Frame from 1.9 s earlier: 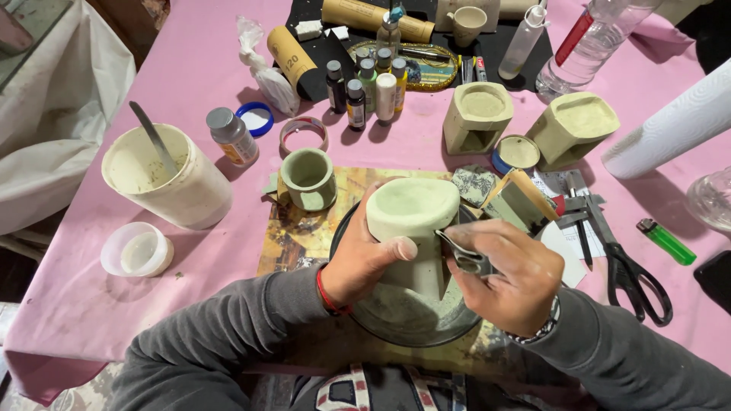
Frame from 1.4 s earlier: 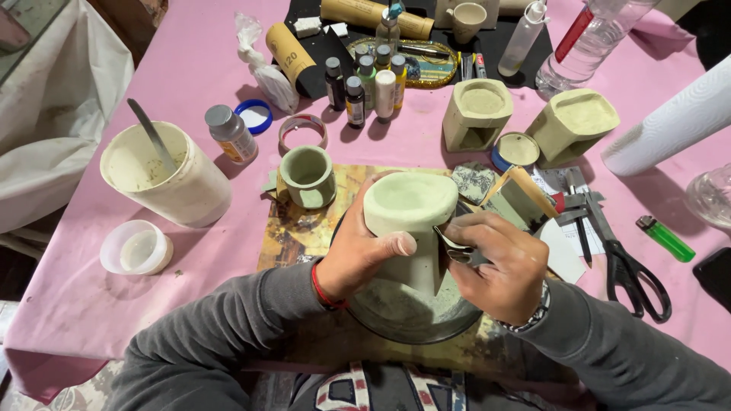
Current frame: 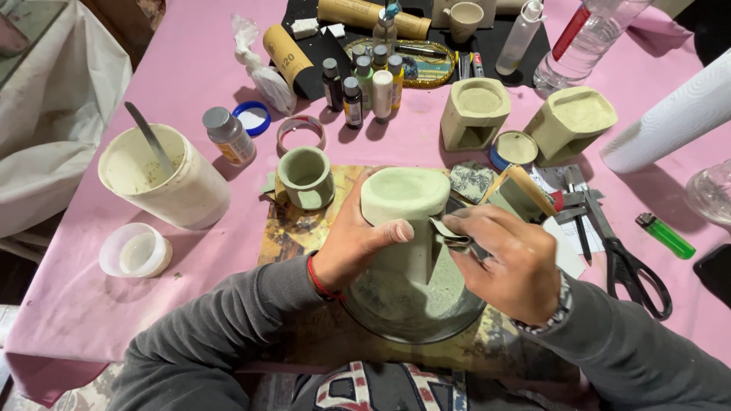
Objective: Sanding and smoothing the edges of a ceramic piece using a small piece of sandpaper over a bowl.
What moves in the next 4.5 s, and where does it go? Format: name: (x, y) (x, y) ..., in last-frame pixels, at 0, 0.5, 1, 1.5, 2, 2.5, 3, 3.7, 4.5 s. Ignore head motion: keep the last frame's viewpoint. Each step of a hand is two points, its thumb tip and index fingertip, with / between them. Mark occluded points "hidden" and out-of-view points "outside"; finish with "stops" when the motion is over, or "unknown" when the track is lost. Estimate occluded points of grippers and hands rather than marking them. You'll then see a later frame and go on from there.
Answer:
pale green ceramic oil burner: (403, 224) (406, 223) (406, 223) (407, 222) (408, 224) (409, 226) (411, 226) (417, 232) (412, 233)
small folded piece of sandpaper: (452, 236) (459, 237) (453, 235) (463, 238) (460, 233) (465, 234) (466, 233) (457, 234) (516, 212)
left hand: (409, 232)/(400, 171) (392, 230)/(403, 168) (393, 228)/(399, 169) (392, 225)/(400, 168) (398, 229)/(402, 174) (400, 235)/(403, 171) (397, 223)/(406, 176) (413, 234)/(412, 184) (388, 223)/(415, 189)
right hand: (458, 249)/(454, 219) (466, 249)/(464, 217) (471, 245)/(462, 213) (451, 239)/(459, 219) (448, 241)/(452, 219) (447, 242)/(454, 224) (467, 240)/(461, 214) (461, 240)/(468, 219) (508, 217)/(528, 199)

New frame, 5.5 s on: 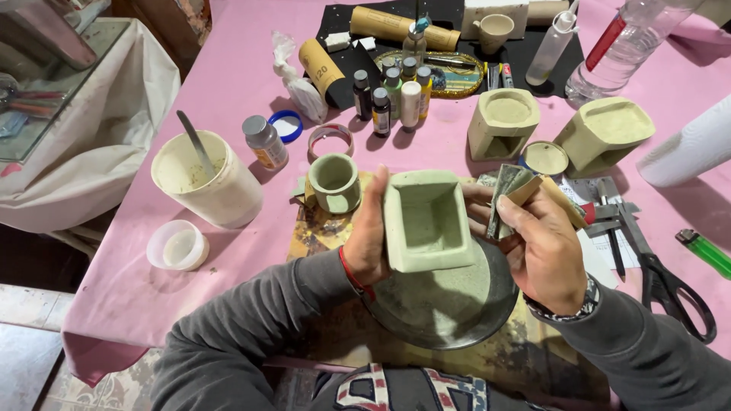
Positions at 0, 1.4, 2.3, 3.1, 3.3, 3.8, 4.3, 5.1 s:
pale green ceramic oil burner: (427, 221) (419, 247) (412, 243) (417, 244) (417, 248) (415, 244) (412, 230) (454, 214)
small folded piece of sandpaper: (512, 200) (497, 205) (495, 231) (508, 228) (463, 250) (506, 185) (500, 220) hidden
left hand: (380, 168)/(443, 185) (386, 194)/(445, 196) (379, 184)/(440, 194) (387, 183)/(442, 195) (388, 182)/(447, 201) (382, 179)/(440, 197) (371, 197)/(423, 174) (480, 220)/(449, 162)
right hand: (506, 200)/(474, 188) (506, 212)/(499, 193) (505, 208)/(497, 202) (513, 199)/(513, 190) (477, 243)/(460, 233) (542, 190)/(516, 165) (519, 206)/(532, 189) (460, 275)/(491, 176)

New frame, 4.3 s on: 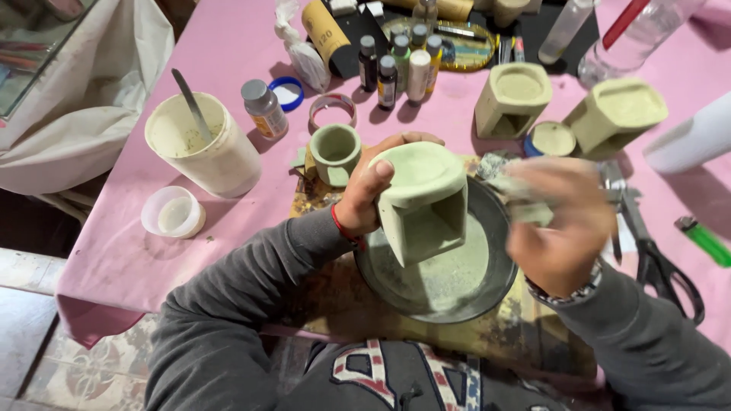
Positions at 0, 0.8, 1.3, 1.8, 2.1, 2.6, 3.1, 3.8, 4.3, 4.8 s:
pale green ceramic oil burner: (423, 202) (466, 187) (475, 204) (467, 203) (457, 222) (442, 215) (441, 219) (463, 203) (452, 196) (456, 195)
small folded piece of sandpaper: (520, 194) hidden hidden hidden hidden (536, 206) stops
left hand: (383, 164)/(437, 144) (495, 194)/(463, 132) (449, 187)/(460, 143) (472, 228)/(456, 156) (448, 262)/(444, 177) (425, 259)/(438, 166) (425, 260)/(434, 174) (460, 268)/(448, 151) (438, 239)/(446, 142) (449, 236)/(457, 180)
right hand: (542, 179)/(557, 161) (472, 250)/(509, 148) (482, 214)/(461, 197) (473, 225)/(471, 177) (495, 235)/(485, 175) (438, 295)/(463, 192) (453, 298)/(468, 201) (442, 233)/(488, 148) (495, 209)/(458, 175) (494, 220)/(476, 157)

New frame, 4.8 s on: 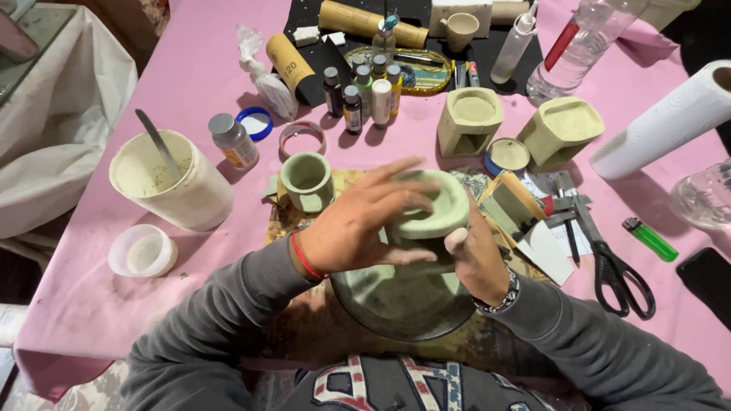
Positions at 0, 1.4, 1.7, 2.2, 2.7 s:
pale green ceramic oil burner: (427, 219) (420, 175) (417, 171) (407, 207) (405, 220)
left hand: (423, 259)/(426, 208) (366, 173)/(385, 129) (358, 160)/(381, 122) (382, 175)/(396, 151) (372, 170)/(413, 174)
right hand: (462, 242)/(443, 183) (492, 139)/(428, 132) (486, 136)/(426, 131) (449, 185)/(416, 179) (477, 237)/(471, 199)

